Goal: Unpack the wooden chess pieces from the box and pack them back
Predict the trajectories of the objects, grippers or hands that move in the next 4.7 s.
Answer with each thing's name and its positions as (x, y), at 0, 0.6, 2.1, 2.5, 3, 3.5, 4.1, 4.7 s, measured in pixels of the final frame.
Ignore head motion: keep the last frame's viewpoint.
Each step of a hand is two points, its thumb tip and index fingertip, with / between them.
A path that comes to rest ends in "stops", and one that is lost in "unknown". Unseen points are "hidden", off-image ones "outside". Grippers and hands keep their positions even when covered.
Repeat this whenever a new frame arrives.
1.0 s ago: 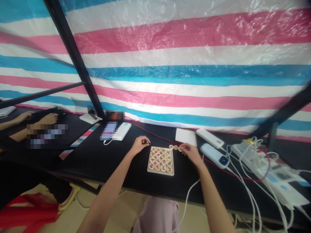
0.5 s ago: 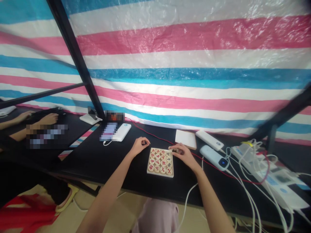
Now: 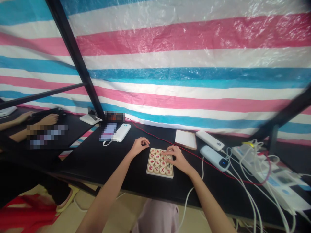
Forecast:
round wooden chess piece: hidden (169, 156) (183, 152) stops
round wooden chess piece: hidden hidden hidden hidden (165, 163) (172, 154) (170, 153) (169, 154)
left hand: (149, 146)/(149, 144) (151, 145)/(151, 146) (152, 149)/(153, 151) stops
right hand: (165, 159)/(162, 154) (166, 156)/(162, 150) (184, 153)/(183, 150) (166, 161)/(162, 154) (163, 163)/(160, 159) (172, 155)/(171, 151) (172, 155)/(170, 150) (159, 168)/(156, 163)

